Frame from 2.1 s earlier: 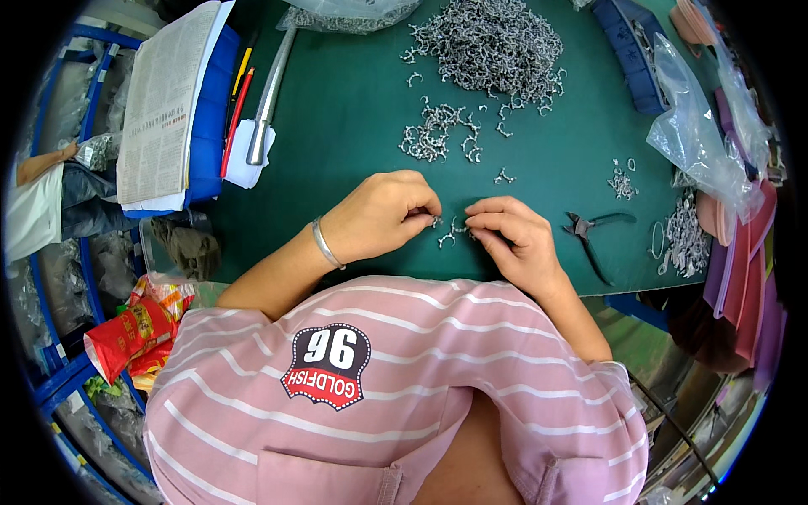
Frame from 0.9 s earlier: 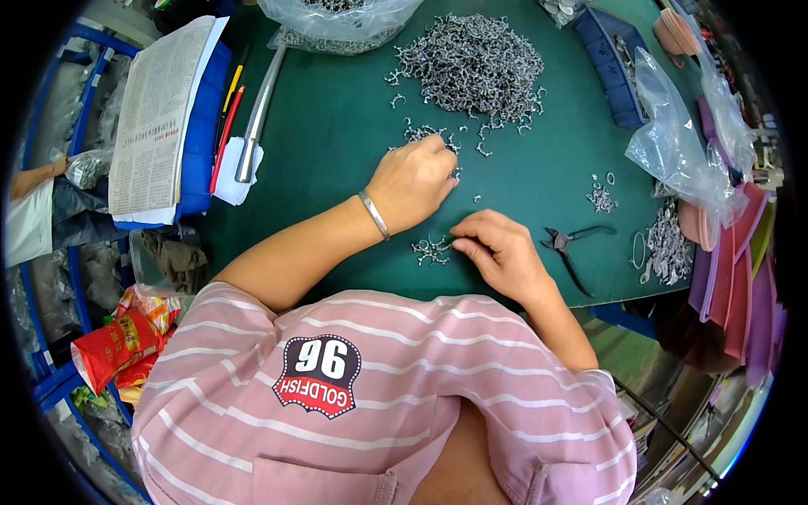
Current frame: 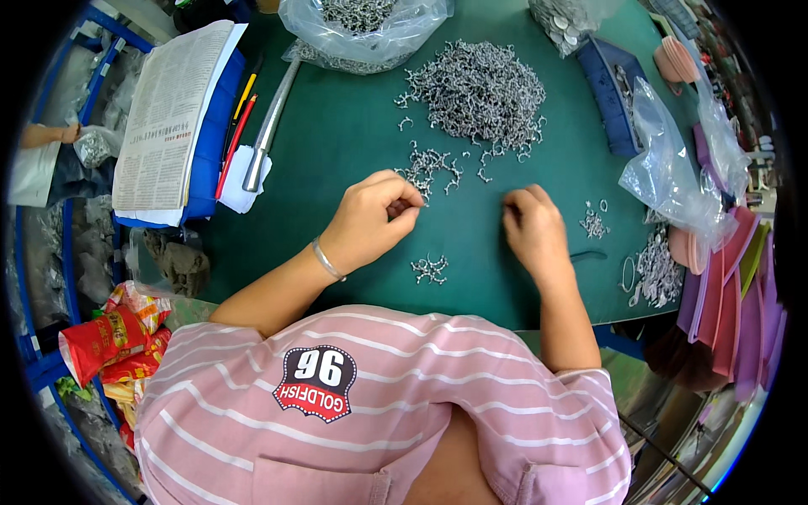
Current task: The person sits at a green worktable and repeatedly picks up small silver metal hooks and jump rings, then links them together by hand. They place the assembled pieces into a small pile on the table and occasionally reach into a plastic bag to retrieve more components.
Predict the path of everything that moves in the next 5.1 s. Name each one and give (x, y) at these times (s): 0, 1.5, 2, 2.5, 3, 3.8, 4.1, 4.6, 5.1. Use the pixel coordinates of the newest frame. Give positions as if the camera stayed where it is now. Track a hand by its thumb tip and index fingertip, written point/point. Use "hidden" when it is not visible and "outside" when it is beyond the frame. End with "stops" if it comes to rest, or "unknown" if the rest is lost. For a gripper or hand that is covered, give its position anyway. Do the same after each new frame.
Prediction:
small silver metal hook: (423, 203) (431, 248) (430, 255) hidden hidden hidden hidden hidden hidden
small silver metal hook: hidden hidden (452, 188) (440, 229) (427, 221) (432, 241) (429, 240) (442, 238) (420, 238)
small silver metal hook: hidden hidden hidden (456, 168) (456, 168) (456, 168) (454, 181) (445, 221) (421, 232)
left hand: (414, 211)/(415, 202) (432, 255)/(435, 241) (424, 252)/(423, 246) (431, 233)/(431, 224) (416, 207)/(422, 214) (425, 230)/(428, 231) (421, 231)/(424, 232) (431, 230)/(436, 228) (413, 238)/(415, 236)
right hand: (513, 210)/(512, 204) (470, 222)/(464, 217) (461, 191)/(458, 180) (455, 225)/(454, 213) (456, 212)/(458, 201) (468, 190)/(467, 183) (466, 183)/(467, 179) (458, 225)/(457, 220) (466, 218)/(463, 212)

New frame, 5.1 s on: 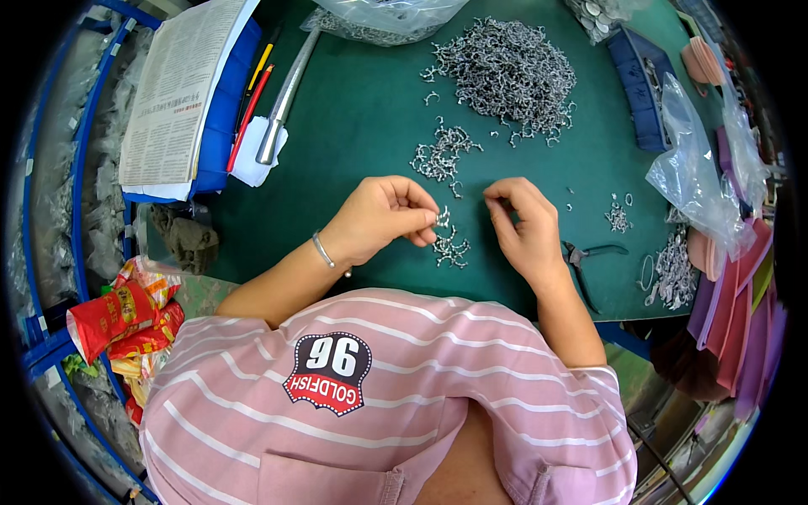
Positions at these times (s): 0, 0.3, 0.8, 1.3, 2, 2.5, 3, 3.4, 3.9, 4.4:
small silver metal hook: (443, 220) (449, 241) hidden hidden hidden hidden hidden hidden hidden hidden
small silver metal hook: (444, 213) (452, 233) hidden hidden hidden hidden hidden hidden hidden hidden
small silver metal hook: (456, 191) (457, 191) (460, 211) (449, 238) hidden hidden hidden hidden hidden hidden
small silver metal hook: hidden hidden hidden (453, 182) (457, 187) (455, 198) (454, 196) (457, 202) (465, 213) (465, 210)
small silver metal hook: hidden hidden hidden hidden (489, 199) (487, 206) (484, 201) (484, 205) (475, 215) (481, 217)
left hand: (436, 219)/(437, 217) (435, 250)/(440, 237) (444, 213)/(446, 207) (434, 246)/(441, 241) (447, 191)/(451, 183) (443, 203)/(449, 195) (445, 206)/(450, 192) (445, 208)/(448, 197) (463, 220)/(463, 204) (453, 210)/(462, 204)
right hand: (492, 201)/(489, 194) (467, 202)/(467, 194) (465, 192)/(447, 173) (525, 192)/(519, 181) (498, 205)/(497, 196) (494, 209)/(497, 201) (493, 206)/(493, 197) (488, 208)/(492, 191) (482, 220)/(480, 203) (489, 220)/(479, 207)

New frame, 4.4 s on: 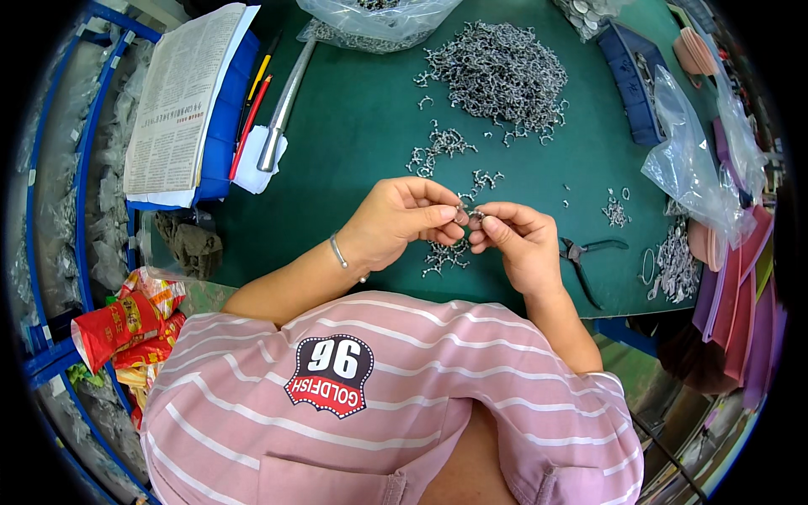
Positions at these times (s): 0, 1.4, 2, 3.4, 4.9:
small silver metal hook: hidden (443, 192) (460, 219) hidden hidden
left hand: (449, 210)/(458, 203) (434, 192)/(439, 183) (432, 200)/(440, 191) (447, 218)/(449, 203) (452, 219)/(455, 207)
right hand: (486, 218)/(475, 207) (482, 204)/(478, 196) (506, 187)/(502, 174) (499, 211)/(500, 201) (467, 229)/(476, 220)

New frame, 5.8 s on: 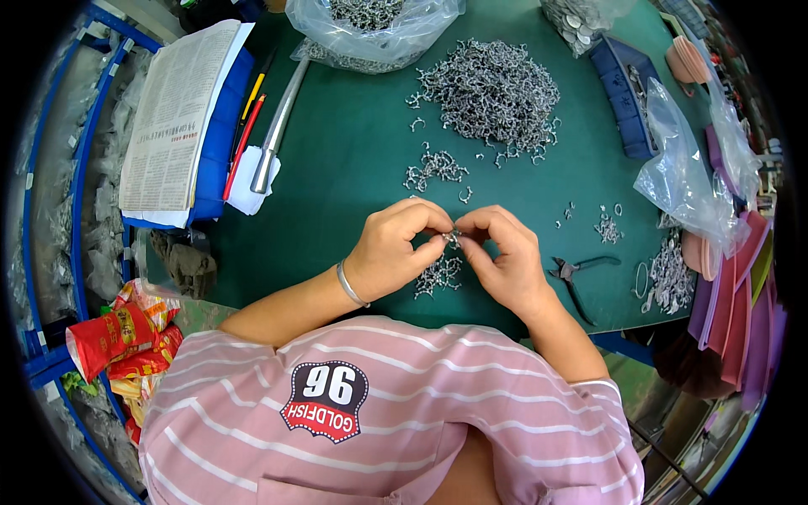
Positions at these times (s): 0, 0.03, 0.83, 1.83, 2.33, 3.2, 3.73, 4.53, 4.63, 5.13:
tangled silver metal hooks: (452, 237) (452, 237) (446, 229) (428, 264) hidden hidden hidden hidden hidden hidden
small silver metal hook: hidden hidden hidden hidden hidden hidden (423, 182) (445, 201) (449, 209) (457, 225)
small silver metal hook: hidden hidden hidden hidden hidden hidden (484, 208) (467, 222) (460, 229) (463, 222)
left hand: (438, 237)/(442, 229) (438, 236)/(441, 228) (437, 230)/(436, 219) (433, 275)/(435, 263) (412, 180)/(412, 163) (426, 193)/(425, 184) (413, 188)/(418, 176) (438, 205)/(444, 191) (441, 212)/(447, 197) (452, 235)/(461, 205)
right hand: (465, 239)/(463, 226) (466, 238)/(464, 225) (465, 236)/(457, 225) (468, 216)/(471, 206) (451, 177)/(458, 164) (489, 201)/(490, 188) (496, 207)/(496, 200) (477, 225)/(475, 215) (469, 230)/(470, 219) (466, 228)/(474, 212)

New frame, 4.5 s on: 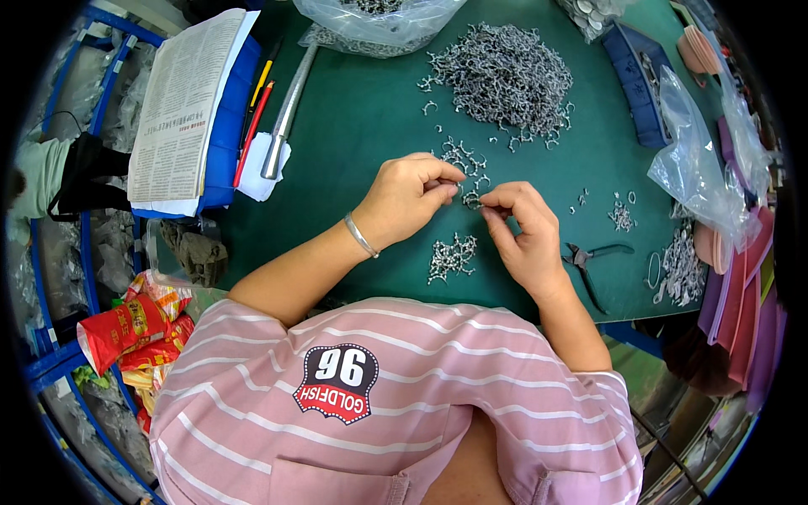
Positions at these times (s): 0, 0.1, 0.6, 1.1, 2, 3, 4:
small silver metal hook: (458, 186) (462, 194) (471, 210) (475, 217) (463, 242) hidden hidden
small silver metal hook: (481, 207) (473, 214) (477, 207) (481, 212) (487, 247) hidden hidden
small silver metal hook: hidden hidden hidden hidden hidden (473, 194) (441, 193)
left hand: (451, 189)/(457, 176) (454, 196)/(460, 182) (466, 220)/(474, 190) (465, 224)/(472, 189) (450, 238)/(462, 228) (464, 200)/(459, 191) (437, 198)/(432, 189)
right hand: (490, 210)/(488, 199) (483, 215)/(483, 204) (480, 213)/(488, 197) (479, 220)/(484, 203) (485, 239)/(485, 230) (492, 212)/(495, 207) (474, 292)/(474, 281)

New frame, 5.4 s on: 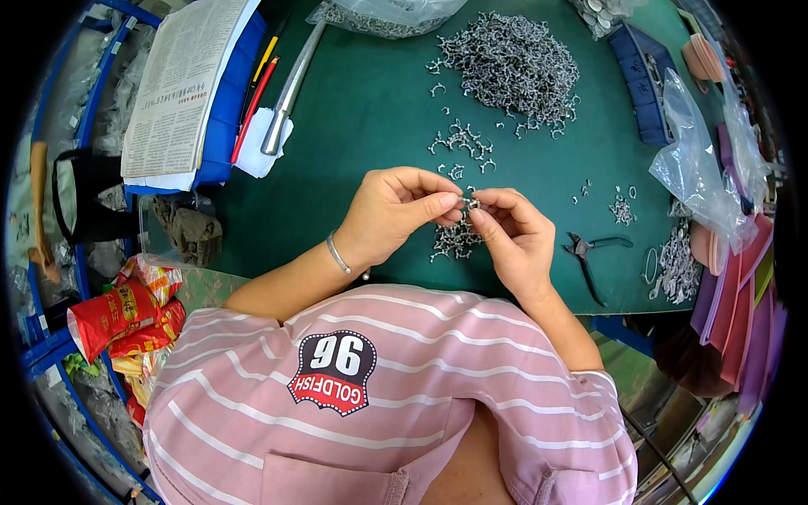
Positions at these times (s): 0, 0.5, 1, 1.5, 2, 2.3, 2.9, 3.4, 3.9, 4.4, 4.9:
small silver metal hook: (461, 202) (458, 200) (465, 210) (455, 230) hidden hidden hidden hidden hidden hidden hidden
small silver metal hook: (473, 205) (476, 206) (483, 208) (467, 227) hidden hidden hidden hidden hidden hidden hidden
left hand: (450, 198)/(457, 191) (440, 187)/(459, 188) (453, 213)/(455, 193) (442, 234)/(449, 223) (438, 180)/(441, 162) (437, 176)/(437, 164) (432, 173)/(434, 165) (436, 171)/(442, 165) (460, 172)/(459, 167) (451, 140)/(457, 131) (428, 141)/(428, 136)
right hand: (471, 217)/(473, 197) (473, 217)/(471, 197) (477, 212)/(470, 194) (482, 229)/(478, 220) (479, 197)/(479, 190) (510, 190)/(511, 182) (469, 184)/(471, 173) (468, 183)/(469, 172) (566, 196)/(565, 187) (551, 169)/(545, 161) (475, 125)/(469, 116)

